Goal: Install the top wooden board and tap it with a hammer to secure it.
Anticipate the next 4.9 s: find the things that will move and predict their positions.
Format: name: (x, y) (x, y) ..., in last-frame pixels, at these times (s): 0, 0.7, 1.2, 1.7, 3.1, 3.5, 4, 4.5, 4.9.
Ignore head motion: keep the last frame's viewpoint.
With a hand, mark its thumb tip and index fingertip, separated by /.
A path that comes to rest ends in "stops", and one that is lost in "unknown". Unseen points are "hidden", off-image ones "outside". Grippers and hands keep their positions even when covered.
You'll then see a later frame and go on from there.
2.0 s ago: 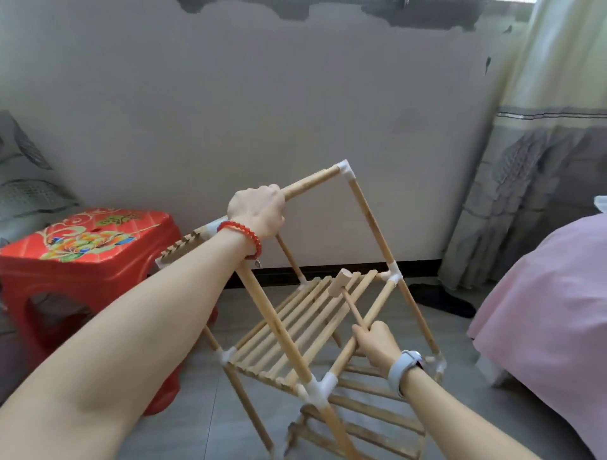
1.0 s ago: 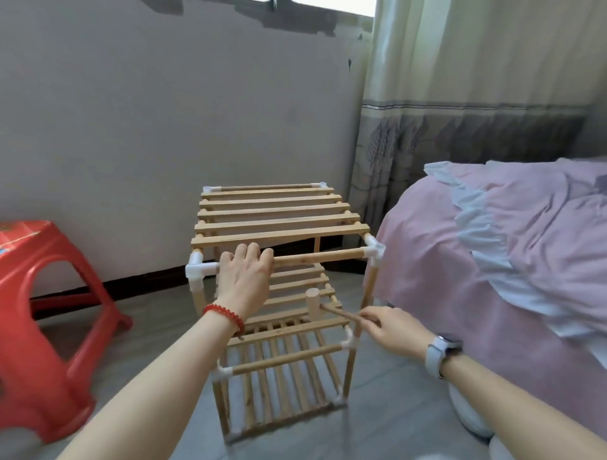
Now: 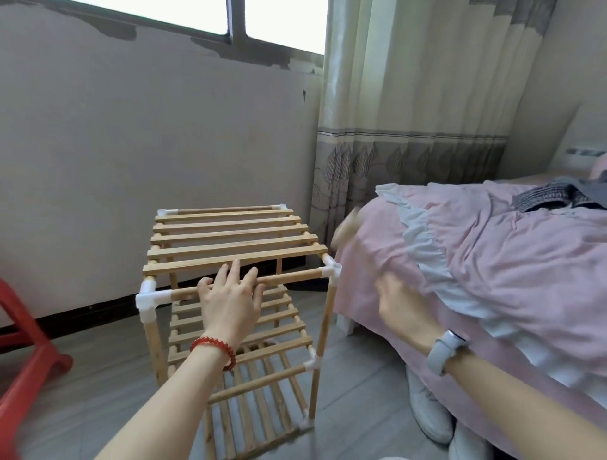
three-tier wooden slatted rack: (242, 322) (244, 324) (244, 329) (240, 330) (240, 339) (201, 353) (188, 357) stops
small wooden mallet: (379, 238) (417, 201) (364, 267) (405, 194) (279, 281) (170, 304) (157, 207) (167, 310) (165, 289)
left hand: (261, 282)/(256, 263) (260, 293)/(253, 278) (262, 291)/(255, 273) (261, 287)/(255, 259) (185, 294)/(172, 267) (146, 324)/(150, 309) (110, 327)/(117, 311) (104, 330)/(114, 312) (123, 332)/(128, 306)

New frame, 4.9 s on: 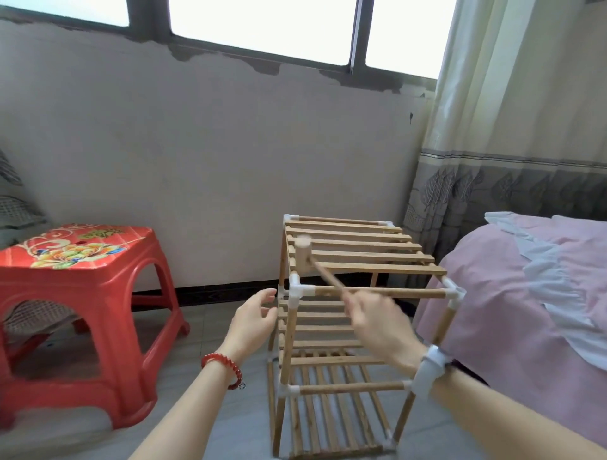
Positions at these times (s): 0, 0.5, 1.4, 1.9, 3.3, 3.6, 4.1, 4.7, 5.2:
three-tier wooden slatted rack: (341, 330) (342, 328) (348, 320) (321, 326) (337, 334) (334, 340) (334, 340) (332, 339) (327, 335)
small wooden mallet: (324, 273) (350, 219) (366, 256) (412, 232) (423, 173) (389, 188) (357, 259) (353, 265) (346, 283)
left hand: (275, 303)/(276, 284) (294, 313)/(293, 282) (299, 302)/(304, 287) (407, 304)/(411, 297) (302, 306)/(291, 258) (282, 311)/(268, 276) (291, 298)/(283, 267) (306, 304)/(297, 266) (311, 306)/(306, 262)
right hand: (342, 289)/(342, 305) (348, 274)/(347, 288) (373, 274)/(367, 288) (419, 250)/(411, 266) (416, 231)/(411, 240) (401, 240)/(393, 244) (383, 275)/(379, 291) (379, 280)/(379, 296) (366, 298)/(366, 309)

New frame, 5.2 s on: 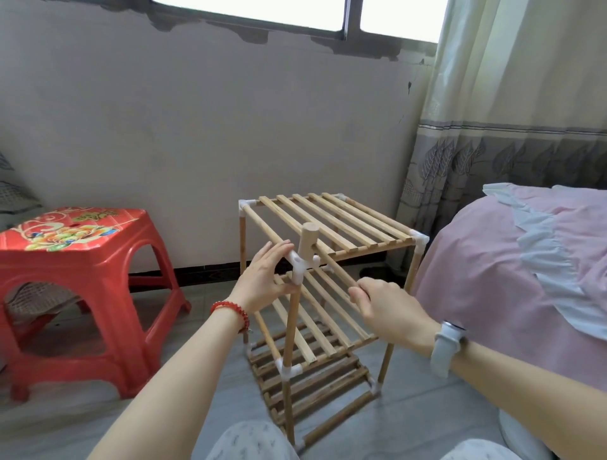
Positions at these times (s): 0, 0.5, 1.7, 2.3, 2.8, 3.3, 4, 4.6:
three-tier wooden slatted rack: (313, 313) (314, 320) (329, 320) (330, 327) (341, 325) (315, 321) (316, 355) (306, 343)
small wooden mallet: (329, 262) (324, 228) (313, 182) (349, 231) (406, 256) (382, 210) (392, 302) (370, 308)
left hand: (298, 286)/(293, 242) (299, 298)/(302, 259) (267, 264)/(268, 262) (259, 300)/(263, 292) (263, 308)/(264, 313) (272, 263)/(263, 247) (355, 400)/(347, 351) (301, 362)/(298, 349)
right hand: (349, 277)/(349, 287) (342, 255)/(337, 268) (332, 213)/(328, 217) (367, 265)/(364, 274) (424, 286)/(417, 291) (398, 234)/(394, 236) (415, 327)/(409, 329) (366, 313)/(368, 282)

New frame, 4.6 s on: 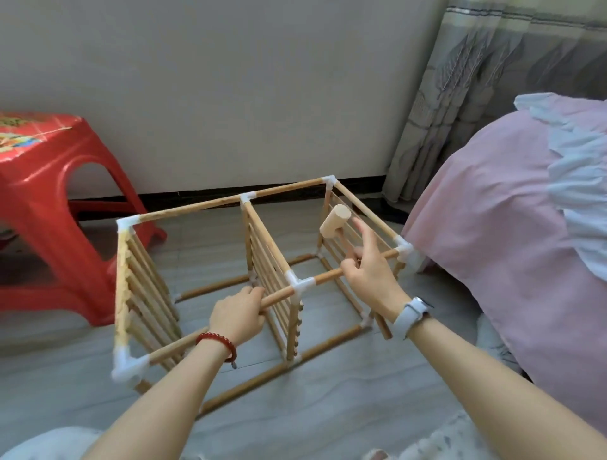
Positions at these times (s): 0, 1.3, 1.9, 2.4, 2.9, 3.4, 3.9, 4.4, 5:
three-tier wooden slatted rack: (270, 285) (255, 280) (259, 277) (255, 279) (261, 279) (252, 288) (249, 292) (258, 283) (261, 282)
small wooden mallet: (348, 247) (314, 204) (320, 203) (287, 282) (323, 184) (290, 295) (292, 315) (337, 215) (365, 246)
left hand: (266, 303)/(265, 288) (265, 301)/(260, 301) (264, 301)/(259, 301) (257, 318)/(248, 320) (264, 315)/(256, 314) (258, 315)/(256, 306) (286, 331)/(291, 309) (266, 315)/(258, 293) (248, 333)/(242, 286)
right hand: (342, 253)/(349, 215) (300, 191)/(319, 193) (305, 195)/(325, 193) (272, 272)/(283, 267) (304, 181)/(320, 187) (272, 288)/(287, 293) (290, 326)/(302, 265) (343, 268)/(343, 251) (348, 301)/(347, 307)

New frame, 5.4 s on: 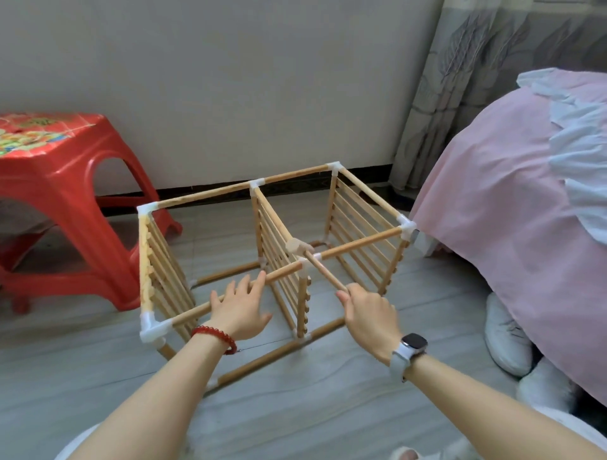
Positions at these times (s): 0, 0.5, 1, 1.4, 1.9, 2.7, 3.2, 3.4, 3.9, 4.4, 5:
three-tier wooden slatted rack: (278, 264) (280, 262) (280, 257) (277, 252) (277, 252) (282, 259) (277, 258) (277, 250) (279, 250) (278, 252) (277, 257)
small wooden mallet: (321, 268) (326, 266) (336, 234) (303, 275) (300, 261) (324, 236) (318, 269) (334, 223) (383, 184) (337, 203) (282, 216)
left hand: (271, 305)/(262, 265) (271, 301)/(266, 263) (271, 279)/(266, 256) (281, 226)/(292, 242) (273, 231)/(287, 230) (275, 269)/(277, 276) (275, 271)/(278, 275) (273, 265)/(275, 271) (274, 263)/(275, 270) (273, 264)/(274, 269) (179, 293)/(153, 300)
right hand: (342, 281)/(345, 289) (343, 281)/(347, 294) (341, 268)/(342, 290) (327, 293)/(330, 296) (326, 270)/(323, 273) (346, 265)/(341, 281) (336, 285)/(335, 306) (346, 258)/(341, 282) (360, 238)/(349, 261) (344, 255)/(340, 275) (299, 234)/(300, 254)

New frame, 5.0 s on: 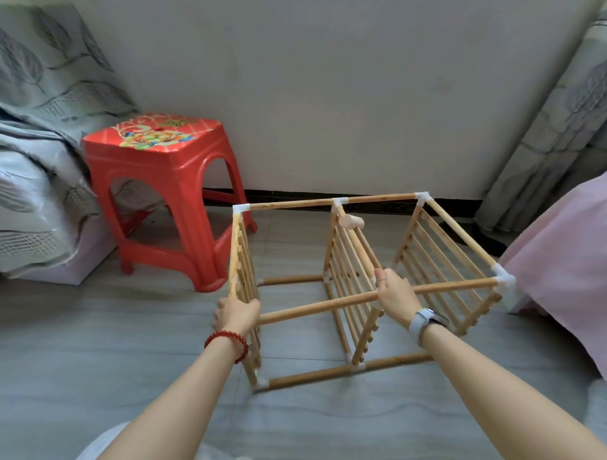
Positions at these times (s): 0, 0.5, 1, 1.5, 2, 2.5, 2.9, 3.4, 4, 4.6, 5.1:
three-tier wooden slatted rack: (351, 285) (332, 259) (381, 238) (379, 240) (370, 224) (371, 229) (372, 228) (378, 223) (389, 224) (392, 218) (399, 226)
small wooden mallet: (363, 245) (378, 207) (494, 156) (402, 141) (372, 98) (383, 111) (394, 128) (407, 112) (427, 123) (524, 101) (499, 120)
left hand: (254, 299)/(230, 299) (242, 173)/(249, 171) (384, 154)/(401, 135) (328, 207)/(317, 158) (327, 192)/(323, 168) (341, 211)/(342, 197) (329, 205)/(334, 187) (334, 128)/(349, 159) (346, 163)/(357, 183) (389, 152)/(380, 160) (398, 159)/(396, 158)
right hand: (379, 266)/(376, 286) (382, 230)/(371, 249) (489, 197)/(463, 209) (439, 162)/(427, 178) (403, 129)/(394, 136) (413, 138)/(403, 143) (428, 151)/(417, 156) (431, 141)/(427, 155) (439, 159)/(431, 169) (527, 131)/(512, 143) (514, 155)/(500, 169)

